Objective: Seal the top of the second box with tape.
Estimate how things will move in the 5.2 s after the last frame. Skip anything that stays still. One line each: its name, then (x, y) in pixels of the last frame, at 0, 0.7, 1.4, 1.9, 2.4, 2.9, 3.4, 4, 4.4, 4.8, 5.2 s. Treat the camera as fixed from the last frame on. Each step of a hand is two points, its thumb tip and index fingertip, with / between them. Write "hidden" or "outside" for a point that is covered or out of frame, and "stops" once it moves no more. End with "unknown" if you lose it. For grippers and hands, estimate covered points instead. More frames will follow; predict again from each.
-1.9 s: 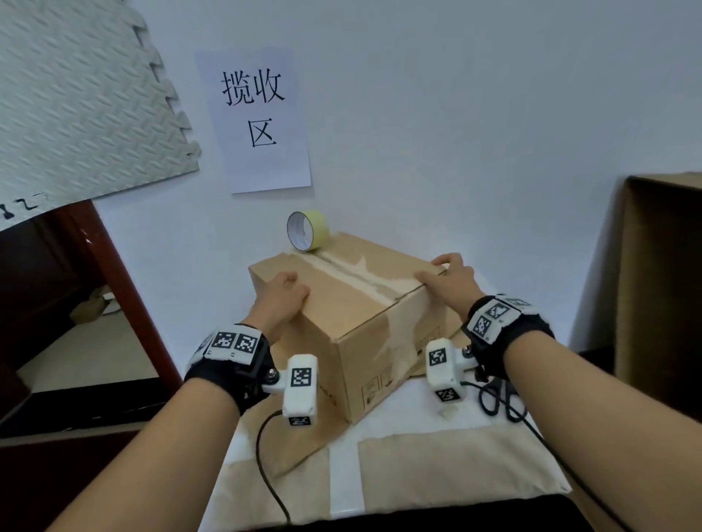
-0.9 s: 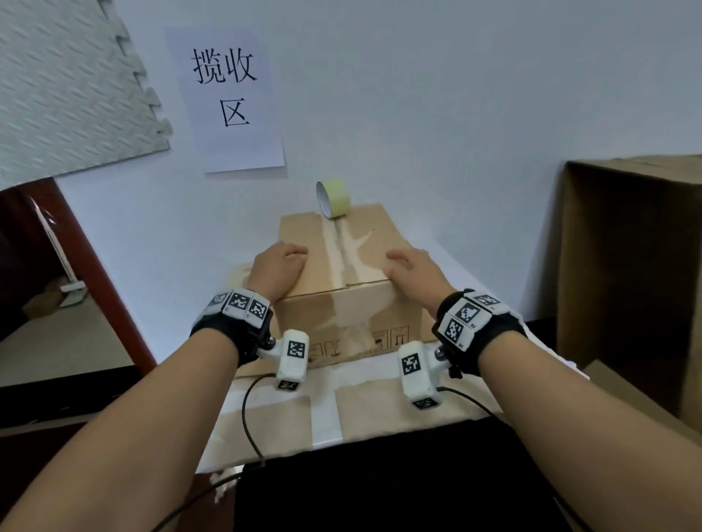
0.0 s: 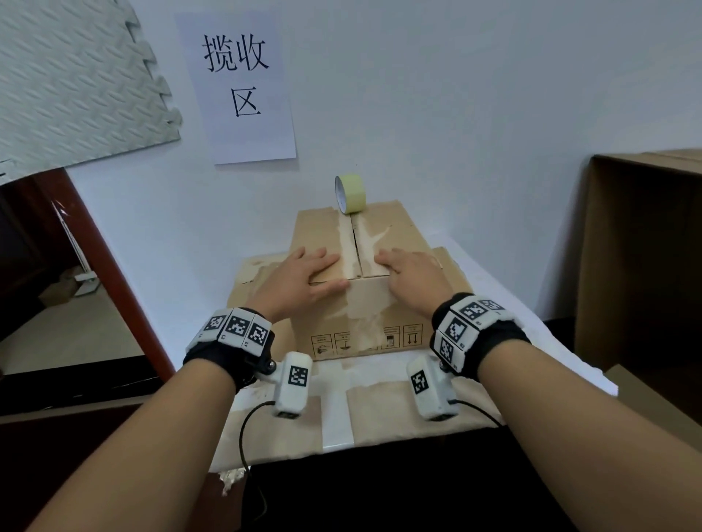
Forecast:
yellowish roll of clear tape: (350, 193) (350, 193) (350, 193) (350, 193) (350, 193) (345, 192) (346, 194) (348, 205) (346, 208) (351, 214) (351, 217)
left hand: (347, 281)/(336, 250) (352, 284)/(344, 254) (357, 290)/(355, 253) (355, 290)/(363, 260) (349, 291)/(363, 259) (348, 287)/(361, 260) (351, 286)/(363, 262) (352, 287)/(363, 264) (351, 284)/(363, 264) (352, 283)/(364, 259) (352, 283)/(364, 258)
right hand: (395, 268)/(373, 253) (388, 269)/(370, 257) (360, 275)/(371, 255) (357, 278)/(371, 258) (366, 204)/(369, 207) (355, 192)/(362, 195) (345, 196)/(347, 198) (360, 198)/(360, 197) (351, 201)/(351, 214) (359, 201)/(358, 207) (347, 214)/(349, 221)

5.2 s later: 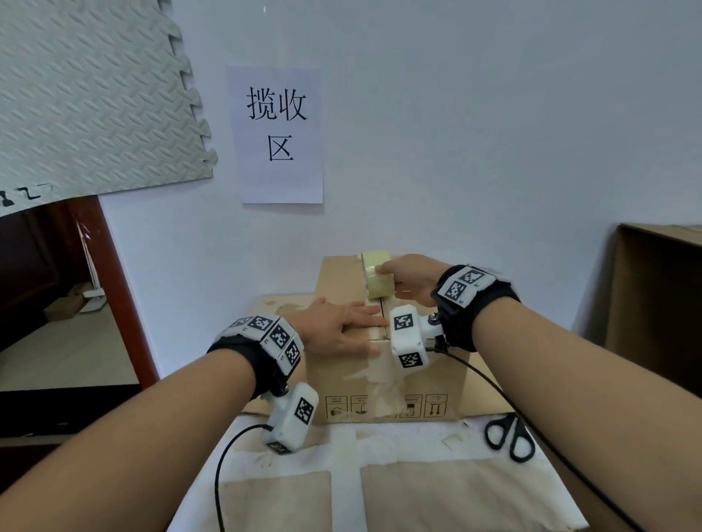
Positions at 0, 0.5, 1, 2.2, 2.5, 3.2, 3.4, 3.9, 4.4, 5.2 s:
yellowish roll of clear tape: (378, 274) (382, 285) (390, 293) (393, 337) (390, 340) (390, 348) (391, 347) (401, 375) stops
left hand: (378, 348)/(390, 320) (378, 351)/(390, 323) (383, 351)/(391, 324) (372, 345)/(378, 324) (373, 348)/(372, 330) (374, 353)/(386, 340) (372, 352)/(385, 335) (377, 353)/(389, 321) (378, 353)/(389, 320) (380, 353)/(369, 291)
right hand: (376, 271)/(376, 277) (386, 272)/(383, 274) (396, 275)/(384, 280) (388, 302)/(380, 316) (387, 303)/(388, 314) (375, 306)/(380, 321) (378, 304)/(384, 320) (402, 341)/(405, 365) (408, 345)/(409, 372) (400, 336)/(398, 358)

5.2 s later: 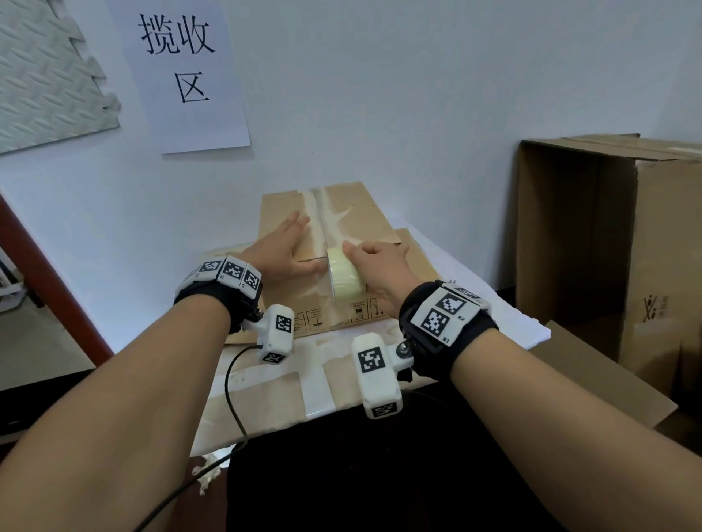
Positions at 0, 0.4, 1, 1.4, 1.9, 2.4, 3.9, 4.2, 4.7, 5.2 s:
yellowish roll of clear tape: (346, 273) (341, 280) (334, 278) (337, 283) (340, 288) (342, 298) (344, 303) stops
black-handled scissors: hidden hidden hidden hidden hidden hidden (439, 312) (437, 315) (470, 280) (371, 190)
left hand: (325, 264)/(308, 214) (325, 265)/(320, 215) (322, 262)/(330, 220) (323, 262)/(329, 223) (323, 263)/(333, 233) (322, 263)/(333, 234) (346, 257)/(333, 237) (345, 257)/(333, 237) (347, 258)/(333, 239) (338, 267)/(329, 245)
right hand: (339, 244)/(341, 264) (337, 251)/(338, 273) (331, 249)/(330, 269) (331, 254)/(325, 269) (346, 265)/(337, 271) (342, 272)/(338, 286) (436, 306)/(438, 308) (433, 312)/(443, 301) (465, 281)/(472, 283) (373, 214)/(370, 191)

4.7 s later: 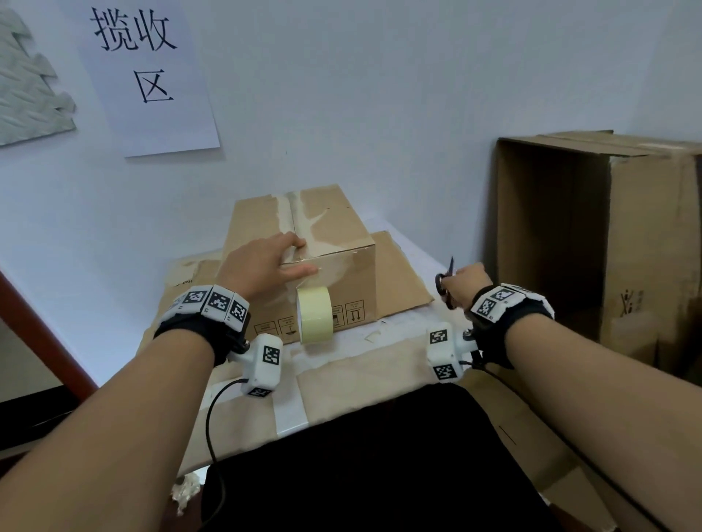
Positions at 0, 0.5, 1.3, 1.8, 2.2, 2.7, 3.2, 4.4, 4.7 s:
yellowish roll of clear tape: (315, 314) (315, 314) (315, 314) (312, 319) (313, 323) (313, 325) (317, 325) (316, 334) (313, 332)
black-handled scissors: (446, 283) (339, 194) (305, 237) (301, 248) stops
left hand: (317, 266)/(303, 245) (308, 275)/(299, 252) (298, 255)/(298, 247) (292, 288)/(300, 305) (312, 297)/(304, 301) (313, 299)/(303, 299) (317, 300)/(315, 294) (316, 306)/(320, 298) (317, 295)/(324, 297)
right hand: (442, 284)/(449, 286) (342, 218)/(339, 194) (313, 257)/(318, 236) (313, 270)/(322, 244) (312, 267)/(323, 244) stops

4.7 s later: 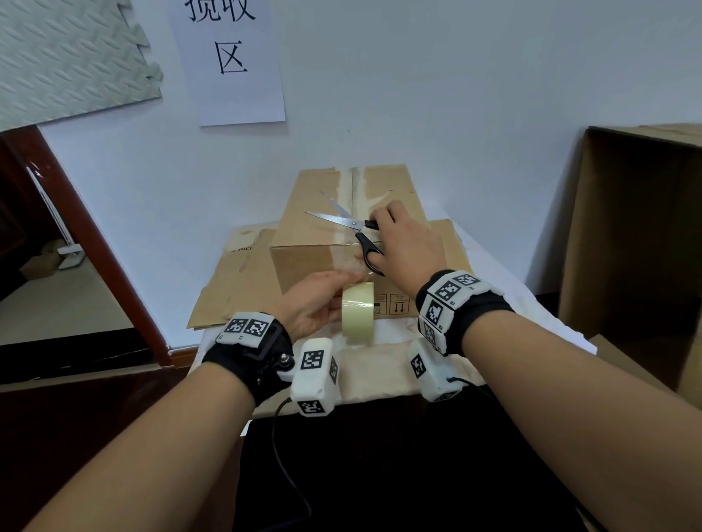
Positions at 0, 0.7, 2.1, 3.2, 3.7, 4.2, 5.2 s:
yellowish roll of clear tape: (358, 312) (360, 310) (353, 308) (400, 322) (417, 321) (463, 306) (463, 314)
black-handled scissors: (358, 226) (494, 294) (492, 310) (520, 291) (524, 293) (544, 296) (544, 296)
left hand: (364, 275)/(372, 279) (366, 276)/(369, 279) (361, 277)/(367, 281) (407, 300)/(416, 299) (424, 297)/(435, 296) (452, 303)/(464, 277) (389, 310)/(399, 316)
right hand: (366, 245)/(377, 224) (396, 278)/(402, 279) (401, 305)/(413, 302) (501, 289)/(506, 301) (502, 285)/(498, 292) (465, 269)/(469, 265) (449, 311)/(450, 318)

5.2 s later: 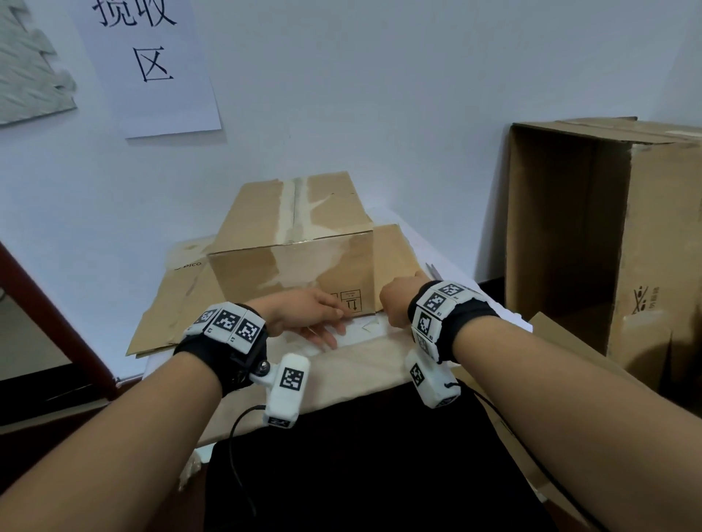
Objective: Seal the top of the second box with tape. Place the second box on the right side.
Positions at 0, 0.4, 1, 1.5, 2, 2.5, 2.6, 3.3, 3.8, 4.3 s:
small brown cardboard box: (294, 249) (294, 249) (296, 248) (298, 251) (298, 250) (297, 249) (296, 251) (296, 248) (245, 211) (222, 213)
left hand: (340, 312)/(352, 318) (322, 284)/(337, 285) (300, 228)/(298, 230) (312, 269)/(292, 234) (305, 284)/(295, 217) (306, 282)/(296, 217) (304, 280)/(294, 217) (245, 227)/(243, 240) (194, 225)/(174, 218) (199, 259)/(163, 239)
right hand: (399, 307)/(400, 314) (390, 270)/(383, 281) (317, 219)/(313, 216) (315, 229)/(314, 217) (296, 271)/(315, 210) (297, 277)/(291, 217) (289, 274)/(296, 219) (333, 225)/(369, 215) (307, 186)/(322, 165) (304, 168)/(302, 139)

